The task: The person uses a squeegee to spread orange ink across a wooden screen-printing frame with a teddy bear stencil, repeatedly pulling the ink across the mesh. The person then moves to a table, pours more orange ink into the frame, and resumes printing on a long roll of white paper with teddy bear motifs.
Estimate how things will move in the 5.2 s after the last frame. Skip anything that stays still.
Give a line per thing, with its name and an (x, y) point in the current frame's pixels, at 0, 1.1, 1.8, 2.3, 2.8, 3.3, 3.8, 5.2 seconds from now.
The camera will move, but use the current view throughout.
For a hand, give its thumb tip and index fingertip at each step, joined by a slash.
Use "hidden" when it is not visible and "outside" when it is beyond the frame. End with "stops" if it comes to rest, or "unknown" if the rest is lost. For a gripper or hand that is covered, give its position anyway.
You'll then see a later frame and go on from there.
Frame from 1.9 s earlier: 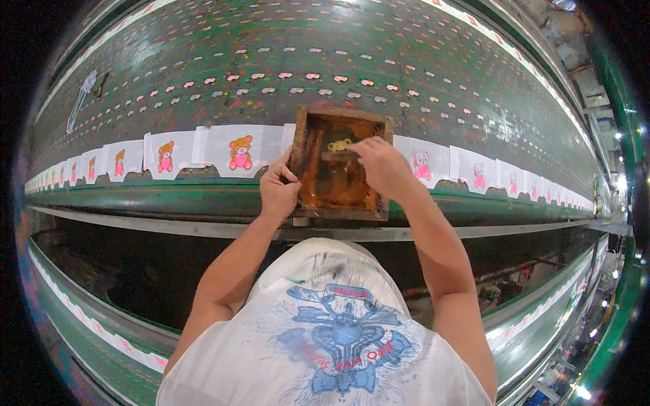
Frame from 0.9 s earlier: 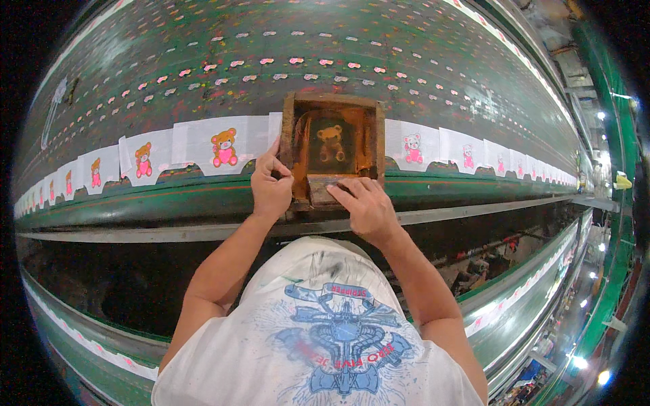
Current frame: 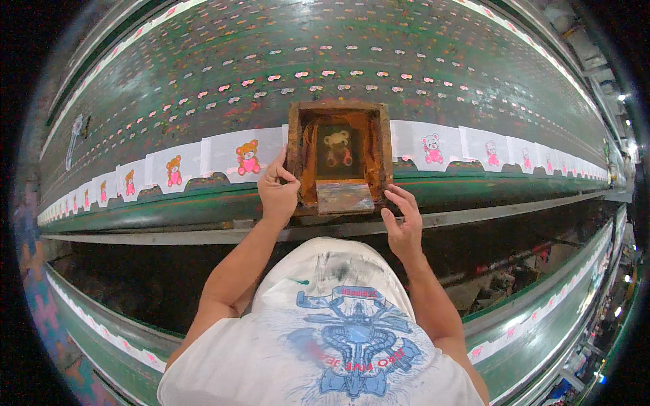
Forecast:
wooden screen-printing frame with teddy bear stencil: (338, 156) (347, 157) (345, 154) (353, 156) (427, 156) (425, 156) (428, 157) (433, 158)
small wooden squeegee: (343, 197) (344, 135) (345, 182) (356, 198) (429, 192) (435, 192) (437, 158) (435, 193)
left hand: (295, 180)/(289, 180) (306, 181)/(298, 182) (304, 181)/(299, 183) (307, 178)/(303, 181) (383, 174)/(381, 174) (387, 175)/(385, 176) (391, 179)/(388, 178) (392, 154)/(395, 142)
right hand: (382, 211)/(386, 192) (360, 136)/(349, 125) (361, 194)/(341, 180) (390, 205)/(394, 185) (460, 201)/(463, 186) (440, 213)/(439, 194) (453, 158)/(443, 150) (462, 202)/(467, 185)

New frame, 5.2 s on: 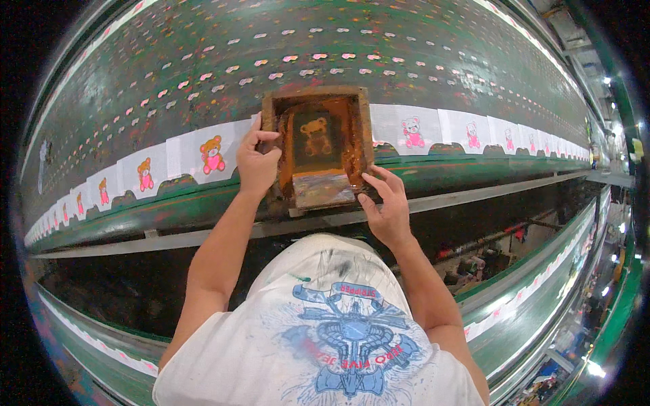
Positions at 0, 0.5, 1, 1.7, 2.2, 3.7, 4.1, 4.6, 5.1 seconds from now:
wooden screen-printing frame with teddy bear stencil: (318, 148) (389, 139) (410, 142) (405, 140) (406, 140) (469, 142) (459, 141) (464, 139) (465, 142)
small wooden squeegee: (323, 189) (393, 181) (412, 178) (416, 132) (416, 138) (471, 173) (479, 173) (477, 165) (470, 117)
left hand: (274, 149)/(274, 136) (344, 139)/(347, 130) (365, 138)/(363, 129) (368, 138)/(366, 137) (371, 139)/(368, 140) (436, 137)/(440, 130) (436, 137)/(438, 132) (438, 137)/(439, 135) (439, 139)/(439, 139)
right hand: (358, 198)/(364, 176) (424, 194)/(428, 175) (443, 193)/(445, 175) (433, 134)/(421, 124) (432, 148)/(416, 135) (492, 182)/(494, 168) (484, 190)/(487, 175) (487, 166)/(479, 156) (482, 126)/(473, 113)

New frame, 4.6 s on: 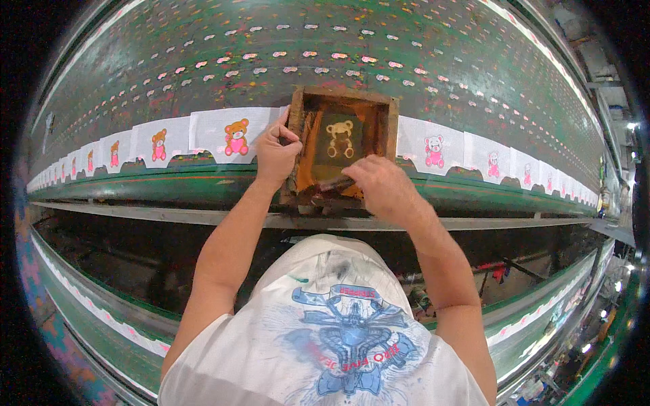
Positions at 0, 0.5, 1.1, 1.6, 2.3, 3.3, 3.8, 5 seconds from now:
wooden screen-printing frame with teddy bear stencil: (342, 146) (343, 150) (342, 149) (343, 149) (431, 156) (425, 152) (428, 155) (450, 160)
small wooden squeegee: (341, 183) (346, 115) (338, 191) (341, 190) (425, 190) (439, 171) (438, 129) (444, 198)
left hand: (299, 142)/(294, 140) (301, 145)/(296, 145) (302, 150)/(303, 137) (292, 164)/(296, 159) (381, 161)/(381, 160) (384, 163)/(382, 163) (388, 165)/(385, 165) (407, 168)/(410, 169)
right hand: (362, 187)/(348, 171) (370, 128)/(349, 109) (351, 206)/(337, 189) (379, 209)/(387, 190) (455, 215)/(461, 198) (453, 173)/(444, 162) (451, 143)/(440, 127) (468, 209)/(473, 194)

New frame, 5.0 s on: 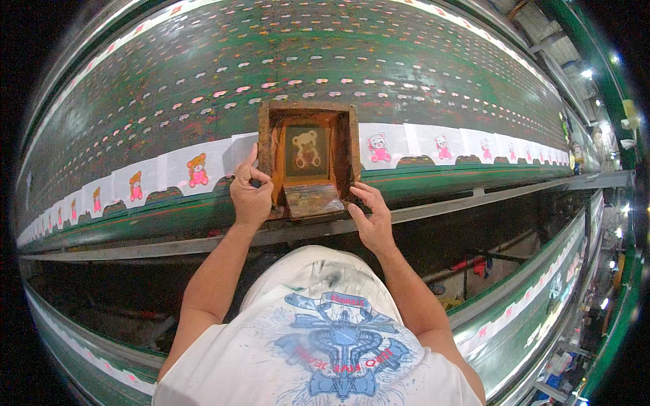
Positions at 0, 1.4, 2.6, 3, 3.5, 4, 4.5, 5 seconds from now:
wooden screen-printing frame with teddy bear stencil: (308, 159) (245, 163) (348, 152) (377, 156) stops
small wooden squeegee: (313, 201) (259, 224) (356, 196) (382, 192) (384, 184) (382, 137) (381, 150) (383, 190)
left hand: (266, 181)/(263, 181) (214, 230)/(200, 237) (295, 189)/(285, 190) (337, 178)/(333, 178) (336, 176)/(332, 178) (340, 177)/(335, 179) (340, 178)/(337, 178) (338, 175)/(338, 163)
right hand: (349, 206)/(352, 188) (395, 162)/(395, 147) (408, 187)/(401, 166) (418, 193)/(420, 175) (397, 195)/(387, 182) (399, 145)/(387, 136) (398, 161)/(380, 147) (394, 205)/(384, 189)

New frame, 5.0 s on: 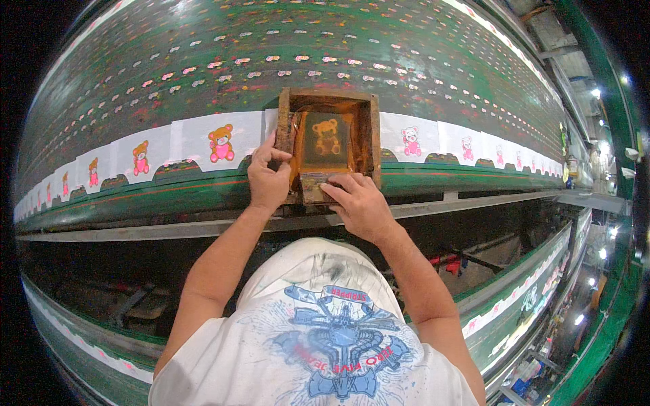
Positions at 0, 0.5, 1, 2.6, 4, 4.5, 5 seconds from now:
wooden screen-printing frame with teddy bear stencil: (327, 145) (354, 147) (408, 149) (407, 153) (464, 154) stops
small wooden squeegee: (326, 188) (352, 189) (405, 185) (414, 157) (461, 184) (469, 183) (466, 149)
left hand: (283, 165)/(283, 152) (305, 164)/(304, 165) (361, 161)/(360, 159) (369, 167)/(370, 155) (431, 161)/(433, 160) stops
right hand: (339, 206)/(327, 187) (391, 197)/(394, 179) (436, 195)/(440, 180) (426, 169)/(414, 154) (482, 192)/(484, 180) (469, 198)/(473, 184) (477, 154)/(471, 144)

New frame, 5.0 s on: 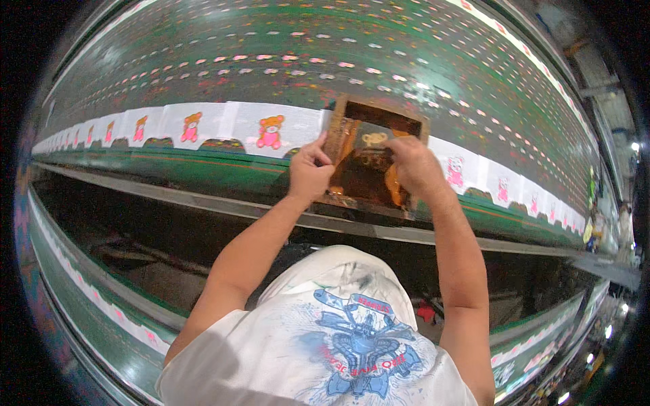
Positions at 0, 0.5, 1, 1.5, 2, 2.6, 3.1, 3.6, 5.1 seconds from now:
wooden screen-printing frame with teddy bear stencil: (374, 156) (373, 157) (373, 158) (387, 155) (448, 176) (440, 175) (448, 175) stops
small wooden squeegee: (378, 151) (377, 157) (366, 198) (380, 202) (442, 211) (454, 213) (456, 201) (457, 186) (452, 207)
left hand: (329, 165)/(324, 165) (328, 167)/(324, 167) (328, 167)/(326, 166) (336, 165)/(336, 162) (403, 180)/(402, 179) (403, 181)/(402, 180) (410, 179)/(411, 176) (414, 172)/(416, 166) (412, 176)/(413, 171)
right hand: (398, 160)/(387, 144) (391, 175)/(376, 155) (373, 218)/(366, 198) (411, 218)/(418, 201) (465, 230)/(472, 214) (459, 236)/(466, 222) (467, 206)/(461, 191) (467, 190)/(456, 176) (458, 219)/(451, 204)

